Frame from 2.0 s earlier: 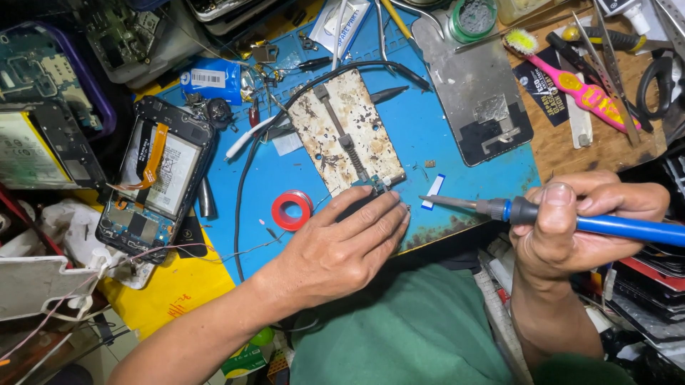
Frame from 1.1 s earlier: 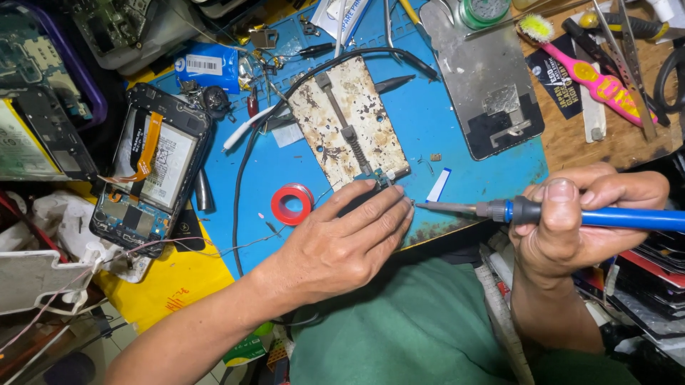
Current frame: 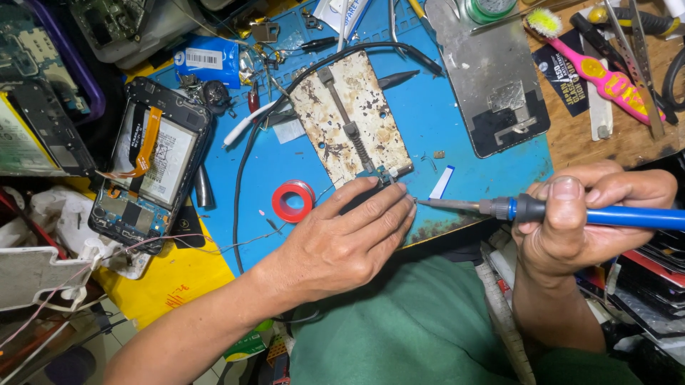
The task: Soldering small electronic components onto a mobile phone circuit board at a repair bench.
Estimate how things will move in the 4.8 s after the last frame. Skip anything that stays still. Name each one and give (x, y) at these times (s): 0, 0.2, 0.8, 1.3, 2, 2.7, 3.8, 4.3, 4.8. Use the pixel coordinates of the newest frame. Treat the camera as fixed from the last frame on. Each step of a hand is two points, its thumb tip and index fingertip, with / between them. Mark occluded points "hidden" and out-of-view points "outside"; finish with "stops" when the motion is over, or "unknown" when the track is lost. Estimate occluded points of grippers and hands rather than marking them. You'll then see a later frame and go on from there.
blue-handled soldering iron: (535, 210) (537, 210) (535, 210) (535, 210) (530, 219) (564, 234) hidden hidden hidden
tiny metal connector component: (415, 200) (415, 200) (415, 200) (415, 200) (415, 200) (415, 200) hidden hidden (442, 171)
left hand: (407, 226)/(409, 215) (407, 227)/(409, 214) (406, 226)/(408, 215) (406, 226)/(409, 214) (407, 225)/(409, 213) (410, 217)/(410, 209) (428, 206)/(423, 197) (449, 196)/(435, 196) (436, 169)/(427, 169)
right hand: (566, 173)/(598, 189) (569, 171)/(602, 191) (568, 171)/(600, 191) (567, 174)/(600, 195) (566, 183)/(604, 206) (600, 203)/(632, 233) unknown

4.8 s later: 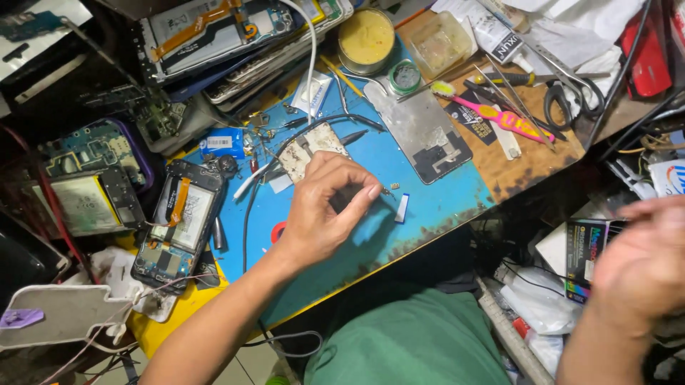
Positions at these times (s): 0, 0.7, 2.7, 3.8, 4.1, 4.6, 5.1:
blue-handled soldering iron: hidden hidden hidden hidden (525, 177) (505, 163) (529, 149)
tiny metal connector component: (384, 190) (338, 157) hidden hidden (398, 131) (393, 124) (387, 116)
left hand: (378, 188)/(375, 191) (334, 159)/(336, 158) (363, 161)/(356, 161) (394, 125)/(389, 121) (395, 130)/(387, 129) (399, 135)/(400, 125) (382, 118)/(376, 121)

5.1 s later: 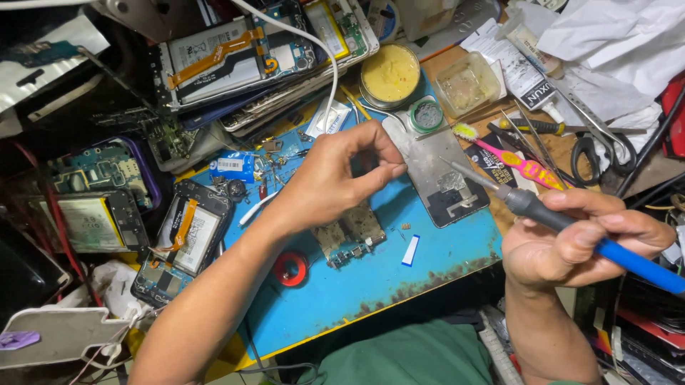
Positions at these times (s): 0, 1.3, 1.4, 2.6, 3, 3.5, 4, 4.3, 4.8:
blue-handled soldering iron: (557, 220) (485, 232) (482, 231) (456, 243) (441, 246) stops
tiny metal connector component: (406, 166) (366, 175) (366, 176) (363, 171) (360, 169) stops
left hand: (400, 167)/(394, 170) (359, 178)/(364, 172) (359, 178)/(364, 172) (358, 175)/(357, 170) (352, 170)/(350, 163) stops
right hand: (602, 222)/(613, 219) (499, 232)/(531, 234) (495, 232)/(527, 233) (453, 246)/(492, 256) (427, 251)/(459, 263) (419, 247)/(450, 258) (419, 246)/(447, 258) (416, 246)/(443, 260) (422, 248)/(451, 261)

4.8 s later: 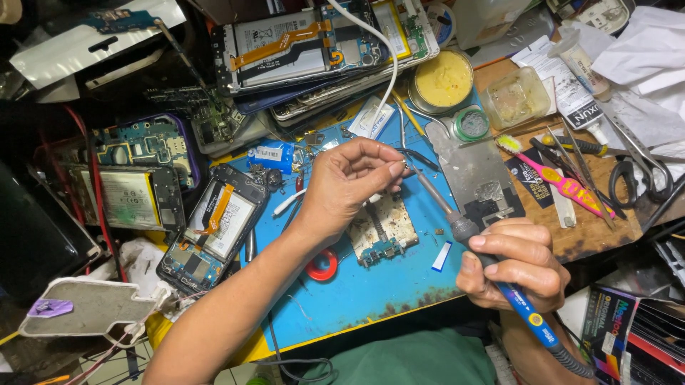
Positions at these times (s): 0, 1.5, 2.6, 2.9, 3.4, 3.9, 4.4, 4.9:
blue-handled soldering iron: (485, 255) outside (474, 262) (471, 263) (468, 262) (469, 263) (471, 263) (487, 255)
tiny metal connector component: (407, 168) (441, 215) (402, 170) stops
left hand: (400, 169)/(400, 161) (441, 214)/(436, 196) (398, 172)/(397, 165) (398, 172)/(398, 164) (398, 171)/(398, 165) (398, 171)/(396, 160) (398, 172)/(397, 160) (398, 178)/(401, 161)
right hand: (469, 255)/(501, 270) outside (455, 260)/(483, 274) (452, 259)/(479, 274) (449, 256)/(475, 273) (447, 252)/(468, 276) (449, 250)/(470, 275) (470, 245)/(491, 270)

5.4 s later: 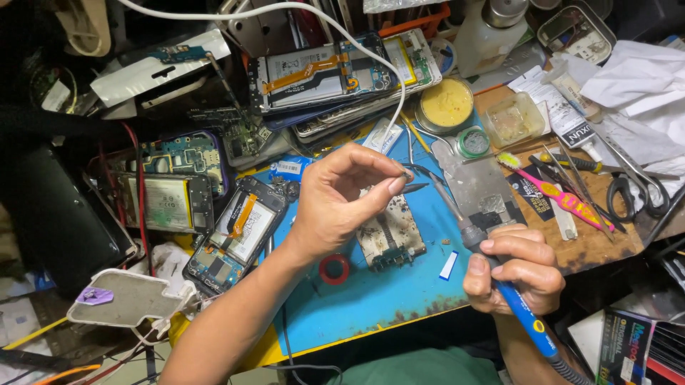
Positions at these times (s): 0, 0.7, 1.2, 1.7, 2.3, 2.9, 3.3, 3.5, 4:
blue-handled soldering iron: (491, 259) (491, 258) (513, 238) (501, 266) (481, 261) (477, 262) (481, 260) (498, 241) (487, 229)
tiny metal connector component: (409, 176) (409, 176) (426, 194) (419, 178) (417, 179) (414, 178) (416, 178) (421, 187) (444, 213)
left hand: (403, 184)/(398, 169) (400, 182)/(392, 173) (419, 201)/(412, 186) (416, 187)/(411, 173) (411, 182)/(406, 176) (411, 183)/(407, 173) (412, 184)/(410, 172) (418, 192)/(415, 178) (435, 219)/(437, 207)
right hand: (477, 250)/(497, 274) (479, 255)/(505, 268) (484, 246)/(497, 242) (488, 263)/(518, 271) (463, 258)/(489, 267) (457, 254)/(481, 267) (462, 247)/(485, 265) (477, 229)/(497, 233) (446, 215)/(455, 208)

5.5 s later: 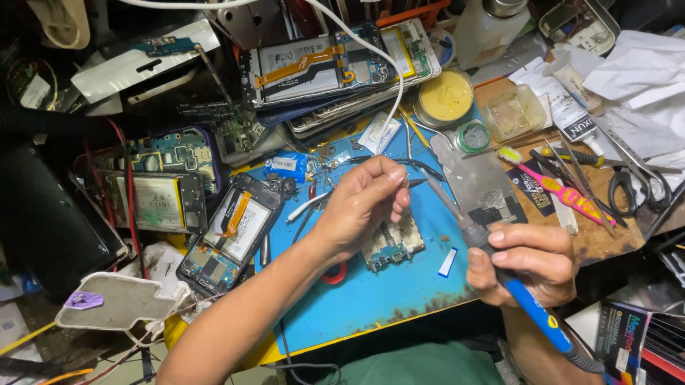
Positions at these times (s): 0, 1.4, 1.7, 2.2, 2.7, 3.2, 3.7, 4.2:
blue-handled soldering iron: (492, 255) (474, 259) (473, 259) (472, 259) (474, 259) (471, 260) (469, 262) (466, 262)
right hand: (476, 252)/(507, 257) (453, 258)/(480, 266) (451, 259)/(479, 266) (451, 258)/(479, 266) (452, 260)/(477, 267) (451, 262)/(477, 268) (448, 262)/(474, 268) (443, 257)/(466, 267)

